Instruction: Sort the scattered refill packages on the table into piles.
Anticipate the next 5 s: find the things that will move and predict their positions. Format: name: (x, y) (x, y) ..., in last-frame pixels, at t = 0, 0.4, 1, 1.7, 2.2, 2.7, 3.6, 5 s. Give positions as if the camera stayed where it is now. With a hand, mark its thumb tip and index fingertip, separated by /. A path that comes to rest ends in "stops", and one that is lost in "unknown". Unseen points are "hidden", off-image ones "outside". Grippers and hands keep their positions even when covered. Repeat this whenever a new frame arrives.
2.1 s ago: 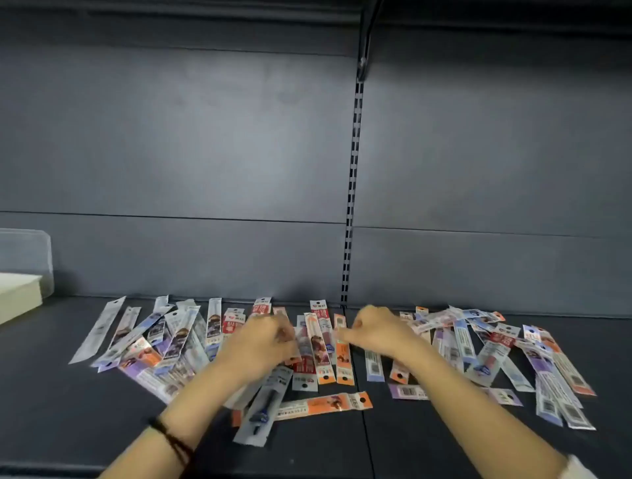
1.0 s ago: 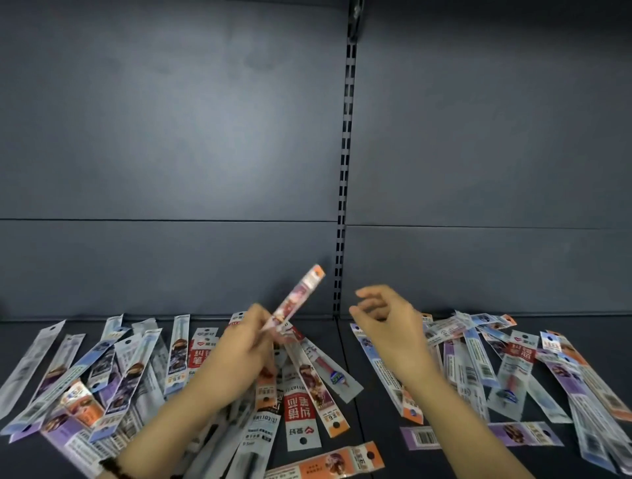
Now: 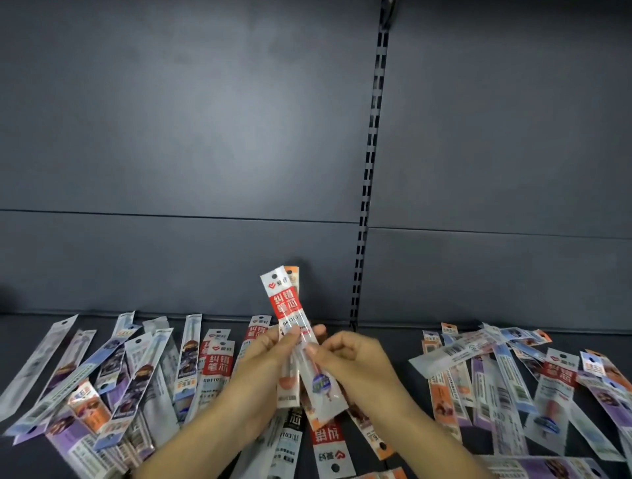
bunch of refill packages: (288, 346) (272, 337) (272, 338) (302, 359) (251, 336) (250, 340) (272, 357) (246, 365)
red-label refill package: (302, 341) (273, 333) (274, 336) (305, 353) (232, 318) (227, 311) (261, 329) hidden
slim orange refill package: (367, 430) (354, 404) (338, 375) (326, 354) (243, 334) (237, 346) (253, 368) hidden
orange barcode refill package: (297, 405) (297, 405) (297, 405) (297, 405) (297, 405) (304, 373) (262, 369) (205, 392)
red-label refill package: (329, 438) (329, 438) (329, 438) (329, 438) (329, 438) (329, 438) (329, 438) (255, 386)
left hand: (301, 330)/(311, 331) (272, 315)/(292, 317) (285, 324)/(294, 319) (323, 351)/(337, 354) (264, 318)/(272, 317) (267, 319)/(280, 323) (294, 334)/(305, 339) (280, 377)/(311, 349)
right hand: (308, 347)/(312, 358) (321, 380)/(340, 360) (340, 364)/(336, 365) (322, 327)/(318, 327) (304, 376)/(332, 385) (328, 378)/(330, 375) (325, 318)/(333, 313) (308, 355)/(308, 319)

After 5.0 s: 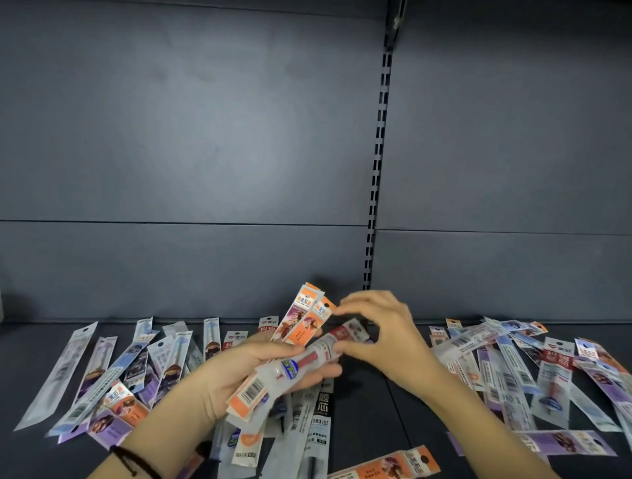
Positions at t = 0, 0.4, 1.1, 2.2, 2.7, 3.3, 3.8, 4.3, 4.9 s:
bunch of refill packages: (279, 356) (290, 357) (256, 346) (290, 344) (297, 353) (286, 356) (212, 324) (205, 324) (262, 349)
orange barcode refill package: (281, 358) (295, 347) hidden hidden hidden hidden hidden hidden hidden
red-label refill package: (301, 365) (312, 355) (253, 345) hidden hidden hidden hidden hidden hidden
clear white refill package: (291, 435) (291, 435) (290, 429) (293, 335) (297, 319) hidden hidden hidden hidden
black-label refill package: (318, 435) (318, 435) (318, 435) (314, 370) (319, 350) (284, 354) (209, 322) (203, 319) (258, 348)
orange and black-label refill package pair: (248, 444) (248, 444) (248, 444) (248, 444) (248, 444) (255, 422) (260, 406) (299, 389) (275, 338)
left hand: (314, 363)/(334, 340) (318, 335)/(337, 336) (274, 322)/(286, 321) (311, 334)/(312, 324) (318, 332)/(341, 340) (314, 355)/(337, 348) (227, 301)/(249, 303) (223, 299)/(240, 300) (276, 326)/(291, 328)
right hand: (331, 347)/(329, 314) (338, 325)/(350, 299) (296, 399)/(346, 394) (313, 315)/(320, 311) (330, 301)/(332, 299) (299, 295)/(292, 299) (257, 373)/(290, 367) (287, 376)/(297, 358) (282, 320)/(296, 299)

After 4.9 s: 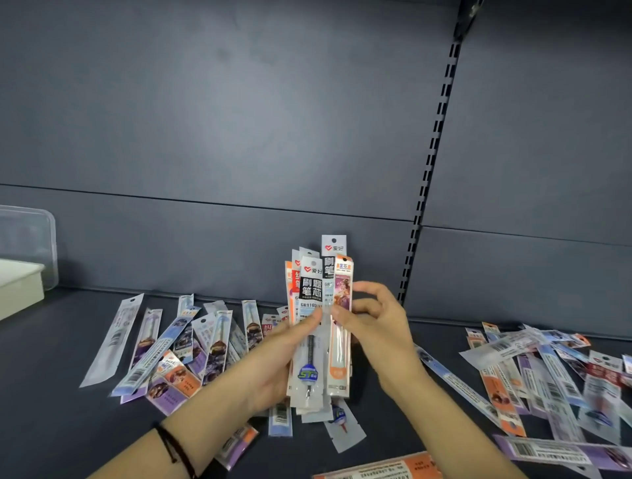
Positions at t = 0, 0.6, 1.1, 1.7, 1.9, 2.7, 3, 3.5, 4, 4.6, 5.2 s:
bunch of refill packages: (310, 334) (300, 320) (248, 301) (250, 303) (252, 304) (257, 305) (276, 308) (300, 313) (299, 315) (232, 293) (199, 303)
black-label refill package: (309, 333) (298, 320) hidden hidden hidden hidden hidden hidden hidden hidden hidden
orange and black-label refill package pair: (340, 324) (315, 325) (259, 301) (260, 304) (262, 308) (269, 308) (284, 308) (312, 312) hidden hidden hidden
pair of red-label refill packages: (338, 420) (338, 420) (323, 390) (334, 384) (361, 379) (354, 328) (353, 289) (333, 304) (301, 311) (239, 299) (192, 309)
slim blue refill package: (280, 415) (280, 415) (280, 415) (280, 415) (280, 415) (280, 415) (280, 415) (280, 415) (280, 415) (280, 415) (267, 382)
left hand: (327, 313)/(336, 316) (318, 299)/(336, 288) (271, 286)/(275, 274) (274, 280)/(269, 284) (275, 279)/(272, 284) (282, 281)/(281, 284) (292, 284)/(308, 292) (319, 296)/(332, 291) (323, 304)/(331, 292) (254, 270)/(253, 278) (219, 276)/(236, 281)
right hand: (330, 308)/(344, 288) (315, 320)/(307, 295) (307, 360)/(325, 350) (310, 366)/(321, 358) (344, 368)/(358, 368) (344, 321)/(346, 304) (348, 294)/(345, 290) (332, 299)/(322, 281) (314, 313)/(314, 309) (299, 351)/(296, 346) (268, 361)/(297, 356)

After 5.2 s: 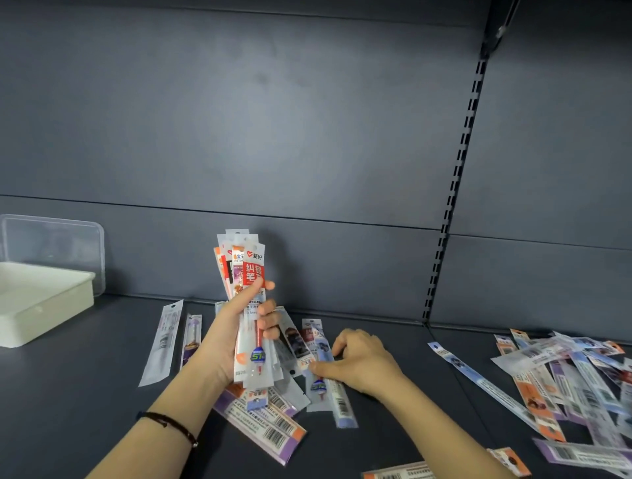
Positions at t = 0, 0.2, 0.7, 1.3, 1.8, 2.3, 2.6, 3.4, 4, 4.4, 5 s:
bunch of refill packages: (248, 309) (250, 308) (254, 308) (249, 306) (308, 304) (316, 299) (311, 298) (322, 300) (328, 302) (324, 300) (317, 296)
blue and red refill package pair: (298, 346) (325, 349) (335, 352) (333, 350) (362, 283) (327, 285) (320, 295) (333, 284) (343, 283) (339, 285) (331, 286)
slim blue refill package: (333, 380) (364, 375) (369, 376) (389, 326) (411, 271) (359, 308) (372, 275) (349, 303) (351, 307) (342, 308) (335, 308)
left hand: (268, 284)/(278, 289) (270, 286)/(283, 290) (276, 283)/(283, 289) (265, 279)/(273, 288) (331, 285)/(336, 288) (343, 288)/(340, 275) (331, 289)/(335, 281) (349, 293)/(348, 277) (346, 289)/(347, 278) (352, 289)/(352, 279) (345, 298)/(342, 288)
right hand: (307, 365)/(333, 360) (335, 360)/(345, 350) (355, 367)/(348, 364) (342, 359)/(345, 348) (361, 293)/(363, 276) (339, 308)/(333, 289) (354, 293)/(349, 276) (343, 303)/(333, 280) (340, 308)/(343, 284) (329, 311)/(338, 290) (320, 332)/(334, 326)

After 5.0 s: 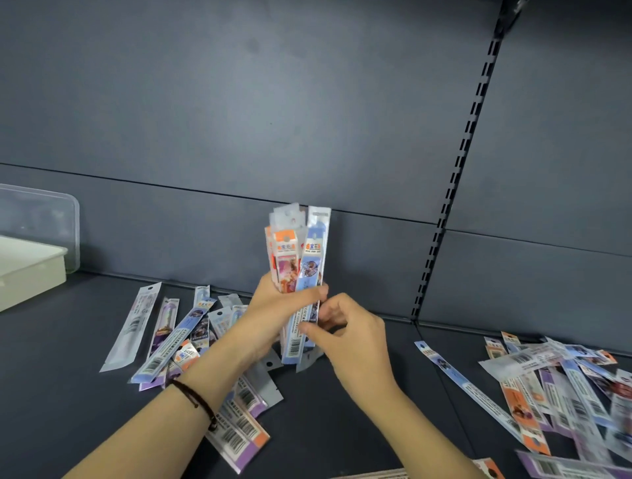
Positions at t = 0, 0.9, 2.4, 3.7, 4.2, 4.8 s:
bunch of refill packages: (298, 286) (294, 287) (322, 298) (345, 300) (376, 326) (377, 324)
blue and red refill package pair: (314, 277) (305, 275) (336, 291) (412, 309) (387, 324) (389, 324)
slim blue refill package: (303, 301) (308, 299) (325, 315) (346, 307) (364, 338) (372, 329)
left hand: (328, 290)/(325, 279) (320, 277)/(319, 271) (339, 291)/(342, 291) (364, 281)/(362, 282) (380, 299)/(386, 306) (388, 302)/(389, 302)
right hand: (299, 325)/(315, 319) (318, 320)/(322, 328) (334, 351)/(335, 347) (420, 316)/(416, 310) (401, 331)/(384, 320) (398, 322)/(394, 319)

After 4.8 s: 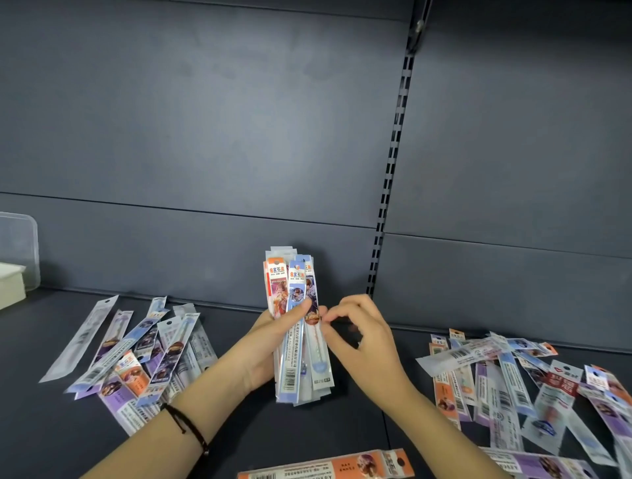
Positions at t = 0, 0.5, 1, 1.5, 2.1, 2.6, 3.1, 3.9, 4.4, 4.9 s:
bunch of refill packages: (296, 326) (285, 302) (310, 333) (341, 352) (332, 369) (345, 369) (336, 370) (326, 363) stops
slim blue refill package: (292, 331) (292, 311) (308, 349) (337, 365) (353, 370) (373, 371) (382, 380) stops
light blue barcode refill package: hidden hidden hidden hidden hidden hidden hidden (166, 336) (166, 309) (146, 287)
left hand: (313, 304)/(320, 305) (313, 297)/(312, 288) (333, 334)/(332, 318) (364, 360)/(342, 316) (344, 338)/(335, 338) (339, 340)/(344, 320) (301, 355)/(290, 356) (139, 289)/(153, 275) (138, 284)/(161, 295) (115, 271)/(132, 268)
right hand: (321, 323)/(320, 321) (339, 318)/(337, 329) (381, 352)/(376, 356) (376, 334)/(373, 334) (362, 338)/(356, 331) (365, 346)/(364, 336) (345, 341)/(341, 332) (142, 350)/(174, 350) (169, 325)/(170, 320) (172, 329)/(174, 323)

